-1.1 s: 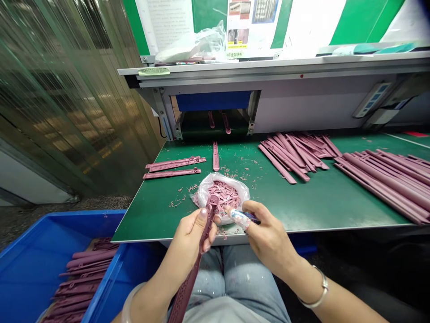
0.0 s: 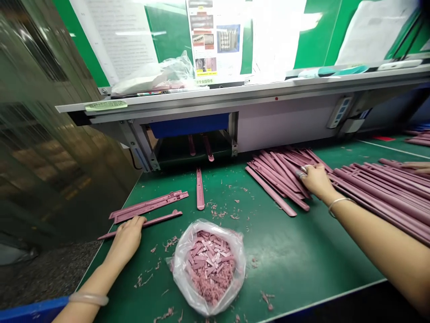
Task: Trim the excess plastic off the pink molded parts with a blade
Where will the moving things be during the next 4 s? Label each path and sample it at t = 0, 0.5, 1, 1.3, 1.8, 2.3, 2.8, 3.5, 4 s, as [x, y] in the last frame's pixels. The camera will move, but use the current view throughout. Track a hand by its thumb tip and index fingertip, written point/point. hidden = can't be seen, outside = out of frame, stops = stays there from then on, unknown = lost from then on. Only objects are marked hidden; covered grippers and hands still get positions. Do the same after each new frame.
long pink molded plastic part: [143, 224] [16, 272] hidden hidden outside outside [155, 306] outside outside
small trimming blade: hidden [200, 319] outside outside [249, 267] outside outside outside outside
left hand: [140, 228]/[149, 224] outside/[122, 252] unknown
right hand: [300, 171]/[300, 171] outside outside outside [264, 296]/[255, 290] [226, 312]/[232, 318] outside outside outside

